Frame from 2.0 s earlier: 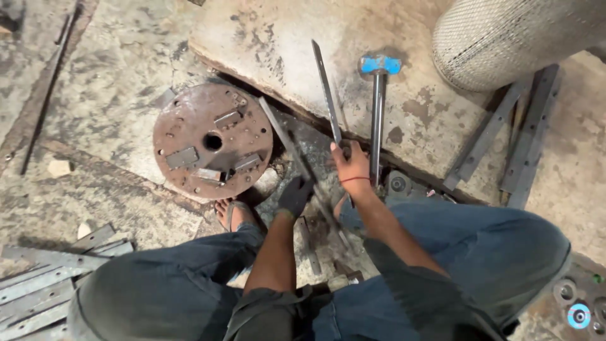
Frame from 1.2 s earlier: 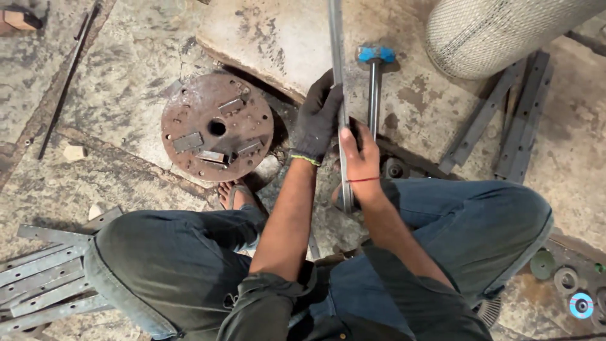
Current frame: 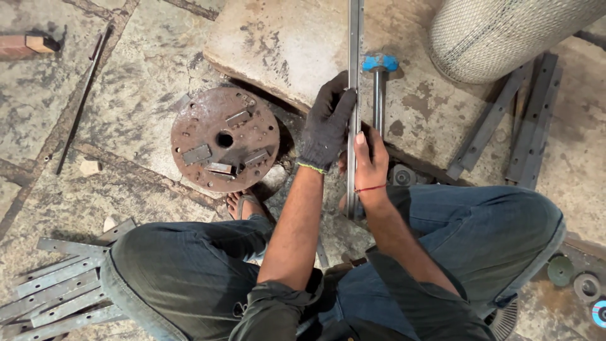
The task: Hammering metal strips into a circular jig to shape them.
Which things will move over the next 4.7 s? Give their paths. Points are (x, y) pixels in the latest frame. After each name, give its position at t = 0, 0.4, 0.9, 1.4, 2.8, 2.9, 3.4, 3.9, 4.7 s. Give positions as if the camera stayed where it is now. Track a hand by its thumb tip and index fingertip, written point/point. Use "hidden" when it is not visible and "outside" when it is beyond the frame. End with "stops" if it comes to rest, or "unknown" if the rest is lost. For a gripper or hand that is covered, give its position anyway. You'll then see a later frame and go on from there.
narrow straight steel bar: (352, 106) (352, 111) (347, 117) (350, 108) (350, 113) (351, 112) (340, 96) (340, 97) (344, 103)
flat metal strip with holes: (359, 106) (359, 110) (353, 117) (356, 108) (356, 113) (356, 112) (372, 93) (351, 98) (352, 103)
left hand: (351, 95)/(349, 77) (350, 93)/(347, 75) (342, 92)/(342, 74) (345, 91)/(345, 74) (347, 92)/(346, 76) (351, 93)/(348, 78) (340, 87)/(337, 70) (341, 90)/(333, 74) (346, 93)/(338, 75)
right hand: (361, 134)/(355, 126) (368, 132)/(357, 123) (362, 134)/(352, 120) (364, 133)/(353, 121) (365, 132)/(354, 124) (365, 132)/(354, 124) (358, 131)/(374, 112) (344, 138)/(360, 110) (337, 155)/(353, 116)

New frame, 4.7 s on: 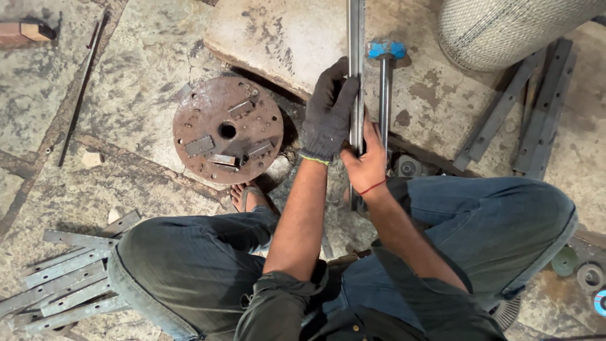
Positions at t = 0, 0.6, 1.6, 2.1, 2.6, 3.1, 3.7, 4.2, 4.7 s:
narrow straight steel bar: (353, 93) (350, 90) (336, 57) (340, 45) (344, 48) (338, 59) (335, 64) (335, 54) (336, 53)
flat metal strip with holes: (361, 93) (356, 86) (343, 59) (344, 48) (348, 52) (346, 62) (340, 67) (342, 57) (344, 55)
left hand: (355, 83)/(347, 64) (371, 80)/(346, 57) (358, 77)/(330, 46) (364, 74)/(335, 38) (324, 70)/(331, 34) (317, 65)/(329, 34) (313, 68)/(324, 39) (330, 68)/(326, 41) (343, 71)/(325, 38)
right hand: (345, 147)/(362, 107) (343, 148)/(363, 108) (334, 152)/(343, 138) (338, 150)/(344, 137) (347, 149)/(346, 134) (341, 151)/(345, 142) stops

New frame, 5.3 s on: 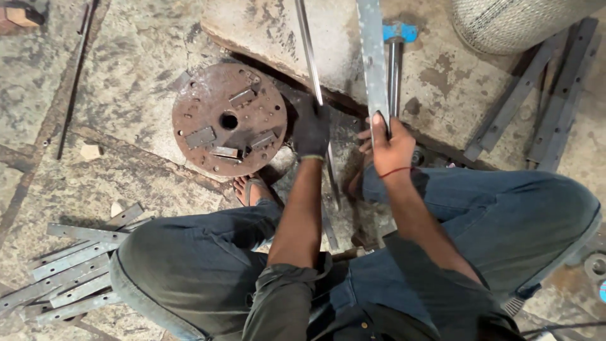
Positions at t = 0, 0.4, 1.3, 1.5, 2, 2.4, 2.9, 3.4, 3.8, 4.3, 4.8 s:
blue-headed hammer with steel handle: (395, 83) (395, 83) (400, 74) (404, 72) (387, 83) (369, 62) (363, 71) (367, 65) (398, 79) (406, 96) (406, 96)
narrow straight steel bar: (318, 98) (328, 166) (326, 123) stops
flat metal strip with holes: (375, 66) (368, 82) (334, 65) (337, 64) (341, 74) (342, 74) (350, 83) (351, 86) (349, 79) (348, 66) (351, 58)
left hand: (325, 105)/(314, 98) (329, 154)/(320, 150) (334, 124)/(333, 116) (336, 109)/(329, 123) (341, 116)/(340, 130) (341, 116)/(349, 135) (348, 134)/(349, 150) (351, 143)/(349, 145) (341, 135)/(340, 146) (339, 101)/(358, 118) (347, 87)/(365, 98)
right hand: (376, 117)/(367, 123) (374, 119)/(369, 124) (391, 108)/(423, 93) (388, 121)/(413, 107) (380, 121)/(382, 136) (361, 102)/(369, 110) (360, 113)/(369, 124) (362, 104)/(369, 114) (385, 111)/(394, 126) (385, 132)/(404, 130) (385, 135)/(401, 137)

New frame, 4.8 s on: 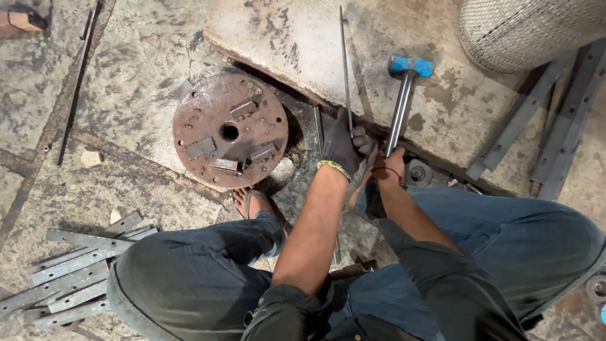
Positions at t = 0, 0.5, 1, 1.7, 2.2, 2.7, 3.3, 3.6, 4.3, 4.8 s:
blue-headed hammer with steel handle: (400, 114) (406, 117) (392, 86) (381, 109) (385, 117) (374, 149) stops
narrow straight steel bar: (320, 137) (320, 137) (320, 137) (320, 137) (320, 137) (320, 137) (320, 137) (301, 188) (311, 170) (326, 211)
flat metal strip with holes: (346, 81) (353, 95) (344, 98) (349, 91) (356, 89) (343, 85) (308, 110) (201, 137) (34, 326) (34, 326)
left hand: (341, 107)/(358, 119) (352, 132)/(366, 147) (337, 153)/(335, 165) (338, 152)/(339, 159) (354, 120)/(365, 138) (340, 135)/(349, 136) (350, 181)/(347, 184) (330, 175)/(328, 176) (336, 178)/(335, 174) (324, 202)/(317, 198)
right hand: (379, 151)/(394, 153) (389, 144)/(406, 146) (381, 122)/(374, 138) (370, 137)/(383, 148) (377, 127)/(377, 127) (346, 134)/(347, 134) (319, 162)/(319, 152) (263, 177)/(259, 165) (349, 159)/(345, 135) (512, 161)/(530, 152)

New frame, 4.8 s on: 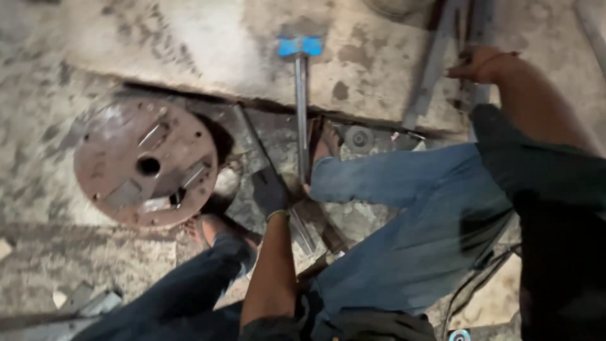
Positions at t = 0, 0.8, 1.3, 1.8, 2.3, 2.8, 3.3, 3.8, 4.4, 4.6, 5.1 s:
narrow straight steel bar: (275, 180) (281, 175) (275, 179) (267, 177) (228, 150) (233, 136) (239, 142) (230, 140) (249, 171) (255, 174) (275, 187)
flat metal strip with holes: (437, 52) (466, 29) (394, 122) (284, 174) (152, 236) (210, 101) (240, 135) (204, 218) (265, 220) (262, 231) (277, 224)
left hand: (273, 170)/(266, 169) (320, 152)/(306, 154) (293, 180)/(277, 182) (276, 172)/(270, 172) (237, 141)/(250, 128) (231, 114)/(234, 109) (247, 123)/(243, 122) (239, 129)/(223, 106) (231, 128)/(219, 103) (239, 128)/(231, 102) (255, 130)/(246, 105)
right hand: (448, 70)/(465, 56) (428, 58)/(443, 55) (412, 66)/(413, 79) (355, 105)/(365, 112) (294, 166)/(300, 152) (279, 161)/(278, 134) (289, 179)/(283, 152) (285, 198)/(279, 163) (305, 180)/(315, 162) (301, 185)/(308, 171) (304, 179)/(312, 163)

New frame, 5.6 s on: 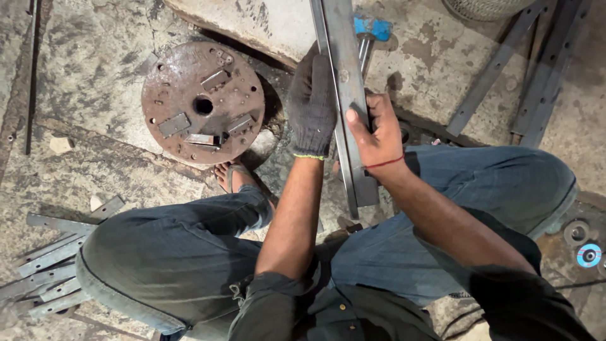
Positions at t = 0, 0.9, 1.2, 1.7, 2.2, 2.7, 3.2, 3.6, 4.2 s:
blue-headed hammer with steel handle: (364, 59) (364, 59) (364, 59) (364, 59) (364, 59) (364, 59) (364, 59) (364, 59) (366, 88)
narrow straight steel bar: (333, 95) (334, 96) (334, 95) (332, 98) (331, 105) (306, 140) (301, 148) stops
flat metal strip with holes: (347, 78) (348, 77) (348, 78) (345, 80) (343, 86) (321, 101) (241, 98) (249, 105) (256, 111)
left hand: (321, 62)/(317, 45) (324, 66)/(321, 48) (324, 65)/(319, 47) (323, 66)/(320, 51) (315, 70)/(316, 58) (309, 139)/(306, 145) (272, 144)/(284, 148) (262, 150)/(286, 146) (284, 149)/(288, 152)
right hand: (350, 114)/(357, 108) (347, 117)/(356, 106) (346, 117)/(355, 107) (345, 121)/(355, 110) (344, 124)/(353, 114) (331, 136)/(339, 128) (269, 142)/(273, 132) (264, 140)/(268, 125) (360, 88)/(382, 75)

